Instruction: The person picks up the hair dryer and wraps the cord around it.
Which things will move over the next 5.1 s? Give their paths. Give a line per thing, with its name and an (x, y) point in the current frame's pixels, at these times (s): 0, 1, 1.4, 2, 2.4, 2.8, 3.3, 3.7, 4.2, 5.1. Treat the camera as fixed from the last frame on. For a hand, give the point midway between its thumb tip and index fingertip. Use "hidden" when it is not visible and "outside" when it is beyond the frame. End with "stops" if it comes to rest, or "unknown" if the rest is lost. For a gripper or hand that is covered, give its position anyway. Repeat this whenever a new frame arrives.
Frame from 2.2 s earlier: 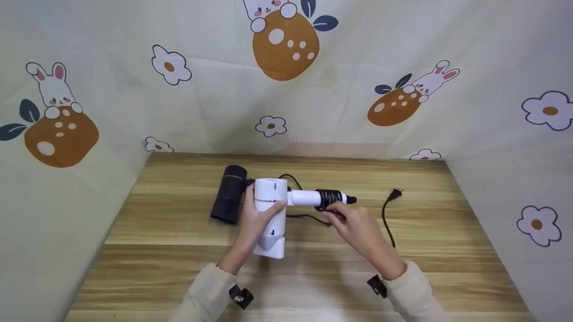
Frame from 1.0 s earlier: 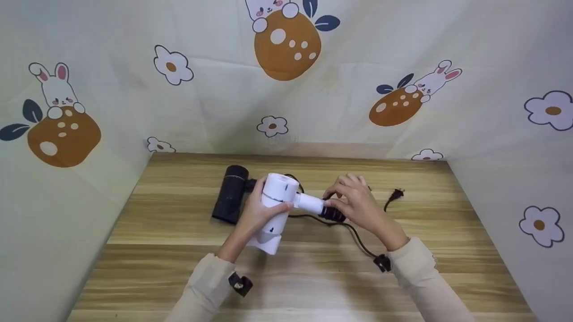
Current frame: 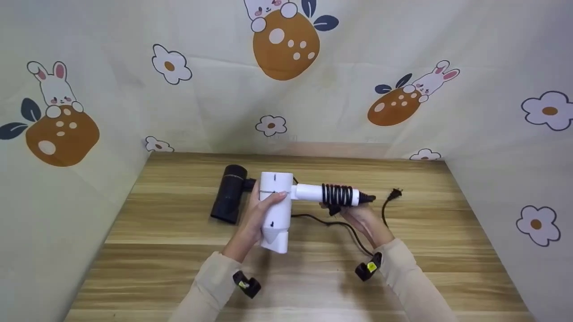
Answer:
white hair dryer: (287, 200) (285, 193) (287, 199) (304, 193) (338, 182) (392, 178) (431, 192) (430, 192) (424, 188) (425, 188)
left hand: (272, 187) (271, 179) (282, 183) (287, 178) (274, 183) (265, 189) (261, 195) (261, 196) (262, 196) (241, 186)

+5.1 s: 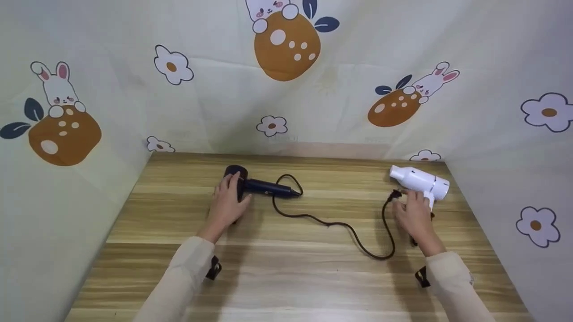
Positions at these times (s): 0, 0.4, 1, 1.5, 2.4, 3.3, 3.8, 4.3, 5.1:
black hair dryer: (237, 189) (238, 188) (239, 189) (249, 186) (276, 183) (271, 190) (273, 197) (273, 192) (271, 192)
left hand: (241, 186) (228, 186) (227, 191) (236, 188) (263, 186) (262, 183) (262, 190) (260, 184) (262, 185)
right hand: (396, 198) (357, 214) (340, 223) (336, 213) (342, 184) (323, 204) (335, 186) (329, 195) (332, 198)

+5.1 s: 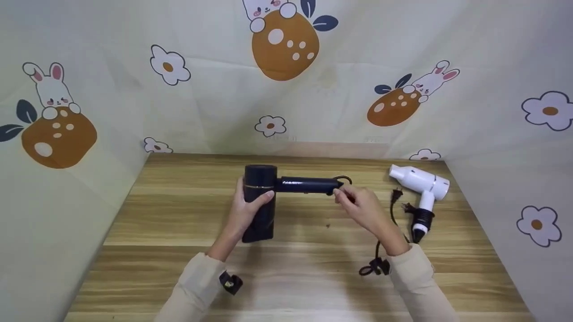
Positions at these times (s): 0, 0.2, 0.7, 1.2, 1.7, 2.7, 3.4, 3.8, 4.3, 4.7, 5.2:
black hair dryer: (269, 193) (271, 199) (274, 203) (274, 199) (270, 193) (270, 198) (276, 206) (278, 204) (274, 195) (264, 187) (266, 192)
left hand: (261, 186) (263, 191) (263, 193) (262, 192) (258, 186) (262, 190) (267, 194) (269, 195) (260, 189) (251, 182) (256, 186)
right hand: (332, 199) (336, 195) (340, 191) (334, 199) (320, 204) (329, 193) (333, 188) (334, 189) (322, 203) (311, 206) (317, 205)

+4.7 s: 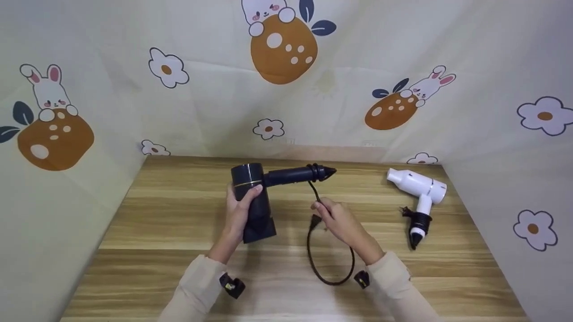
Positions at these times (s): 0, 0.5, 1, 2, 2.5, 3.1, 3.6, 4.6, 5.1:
black hair dryer: (261, 191) (264, 195) (272, 204) (277, 211) (275, 200) (268, 192) (269, 196) (285, 216) (286, 217)
left hand: (248, 186) (254, 189) (265, 195) (267, 200) (261, 193) (256, 188) (259, 192) (282, 205) (277, 202)
right hand: (309, 210) (314, 208) (323, 201) (333, 199) (323, 205) (314, 209) (319, 203) (333, 200) (333, 203)

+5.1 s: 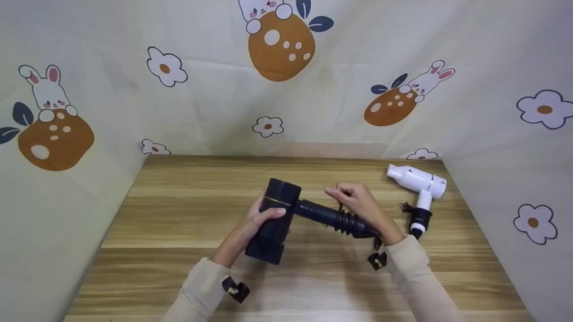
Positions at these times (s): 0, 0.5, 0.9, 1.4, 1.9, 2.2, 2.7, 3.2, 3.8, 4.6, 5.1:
black hair dryer: (286, 214) (279, 198) (272, 193) (271, 193) (274, 202) (277, 206) (282, 214) (282, 203) (275, 195) (278, 205) (282, 213)
left hand: (277, 199) (267, 192) (261, 189) (262, 188) (266, 194) (269, 198) (274, 201) (272, 197) (263, 189) (270, 196) (278, 201)
right hand: (332, 200) (322, 195) (311, 210) (314, 215) (321, 211) (325, 204) (330, 207) unknown

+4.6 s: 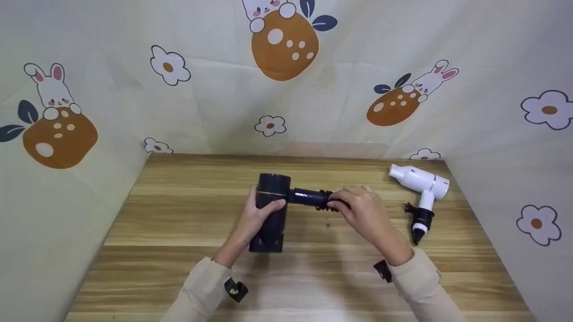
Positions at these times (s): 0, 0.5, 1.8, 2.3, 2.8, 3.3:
black hair dryer: (280, 204) (284, 212) (292, 216) (305, 215) (354, 193) (386, 192)
left hand: (272, 195) (280, 200) (288, 202) (305, 204) (288, 196) (279, 204)
right hand: (325, 204) (329, 205) (325, 212) (320, 230) (355, 211) (388, 208)

